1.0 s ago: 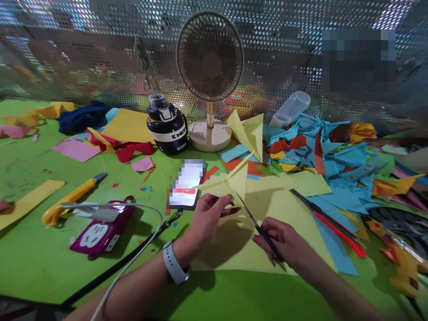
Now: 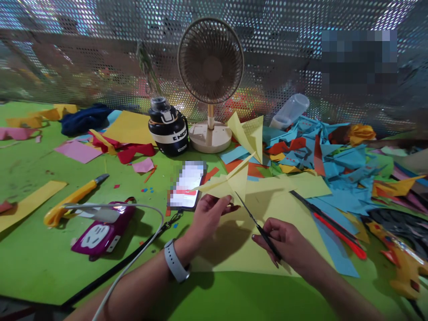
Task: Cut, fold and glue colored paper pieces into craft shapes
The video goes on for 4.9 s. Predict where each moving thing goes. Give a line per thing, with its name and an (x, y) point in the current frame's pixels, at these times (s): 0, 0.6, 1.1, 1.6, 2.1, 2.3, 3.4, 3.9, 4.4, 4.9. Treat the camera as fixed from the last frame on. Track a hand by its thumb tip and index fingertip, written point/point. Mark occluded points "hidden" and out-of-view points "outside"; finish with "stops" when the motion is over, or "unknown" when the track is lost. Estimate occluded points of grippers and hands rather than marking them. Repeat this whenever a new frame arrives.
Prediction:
black-handled scissors: (259, 228) (259, 226) (258, 226) (259, 227) (259, 226) (259, 226) (258, 225) (297, 199) (301, 209) (302, 211)
folded pale yellow paper shape: (233, 184) (234, 187) (235, 189) (238, 191) (238, 191) (238, 191) (239, 193) (235, 191) (253, 215) (248, 230)
left hand: (233, 195)/(231, 198) (237, 200)/(236, 203) (241, 203)/(242, 211) (246, 206)/(245, 213) (244, 207)/(245, 216) (245, 207)/(246, 215) (246, 208)/(246, 214) (237, 202)/(231, 204) (249, 223)/(239, 226) (246, 247)/(233, 264)
right hand: (248, 240)/(265, 241) (250, 239)/(265, 240) (249, 237)/(264, 240) (250, 236)/(263, 240) (251, 237)/(263, 240) (251, 237)/(263, 240) (250, 236)/(263, 240) (294, 210)/(308, 218) (307, 219)/(314, 222) (271, 236)/(254, 232)

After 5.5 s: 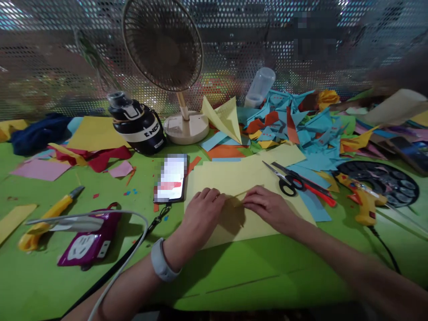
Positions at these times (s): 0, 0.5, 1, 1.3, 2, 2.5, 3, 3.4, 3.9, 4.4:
left hand: (219, 204)/(224, 201) (219, 205)/(223, 202) (217, 204)/(221, 203) (214, 212)/(224, 202) (221, 219)/(228, 209) (234, 224)/(235, 206) (246, 235)/(239, 204) stops

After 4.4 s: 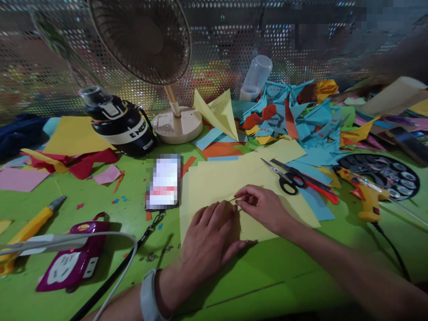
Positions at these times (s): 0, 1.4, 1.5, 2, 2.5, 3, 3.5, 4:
left hand: (248, 242)/(236, 209) (251, 242)/(236, 211) (251, 242)/(236, 212) (250, 243)/(237, 211) (250, 249)/(239, 214) (235, 249)/(236, 216) (238, 262)/(230, 215) (237, 263)/(231, 215)
right hand: (239, 202)/(236, 199) (239, 200)/(236, 200) (240, 201)/(237, 200) (241, 236)/(240, 205) (245, 234)/(243, 205) (244, 216)/(244, 207) (233, 213)/(248, 216) (232, 214)/(247, 215)

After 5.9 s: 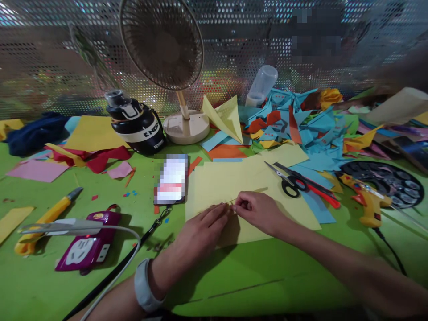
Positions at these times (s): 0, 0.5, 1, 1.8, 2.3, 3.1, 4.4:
left hand: (216, 226)/(233, 213) (226, 222)/(232, 211) (217, 223)/(230, 216) (236, 242)/(234, 209) (239, 242)/(232, 208) (239, 240)/(230, 208) (238, 238)/(232, 210)
right hand: (234, 207)/(237, 210) (234, 208)/(237, 209) (236, 212)/(234, 212) (247, 201)/(239, 195) (244, 212)/(234, 205) (241, 212)/(233, 203) (248, 207)/(237, 205)

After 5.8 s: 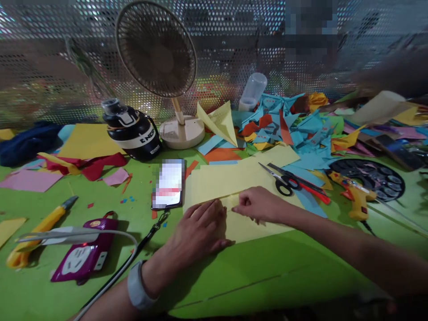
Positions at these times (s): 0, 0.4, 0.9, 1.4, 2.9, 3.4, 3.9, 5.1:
folded pale yellow paper shape: (228, 203) (228, 202) (229, 204) (234, 198) (223, 195) (225, 189) (228, 185) (235, 191)
left hand: (232, 243)/(226, 210) (231, 242)/(225, 211) (222, 234)/(222, 218) (230, 213)/(226, 198) (235, 200)/(228, 187) (234, 198)/(227, 186) (236, 198)/(229, 190) (235, 197)/(234, 197)
right hand: (234, 208)/(242, 212) (231, 211)/(243, 214) (239, 203)/(245, 201) (242, 204)/(247, 202) unknown

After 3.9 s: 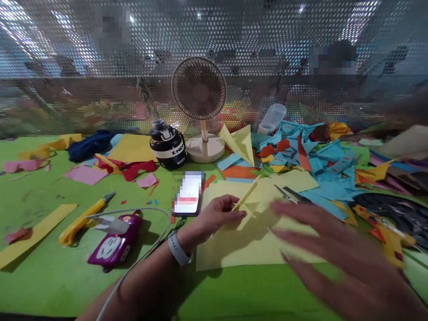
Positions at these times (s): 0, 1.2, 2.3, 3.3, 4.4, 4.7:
folded pale yellow paper shape: (243, 202) (249, 209) (249, 216) (250, 218) stops
left hand: (250, 215)/(243, 208) (249, 215)/(247, 215) (250, 217)/(243, 221) (255, 226)/(249, 224) (259, 223)/(248, 228) (258, 223)/(250, 225)
right hand: (291, 263)/(276, 260) (266, 216)/(253, 217) (259, 222)/(255, 220) (259, 213)/(258, 216) (258, 214)/(260, 197) (258, 213)/(257, 196)

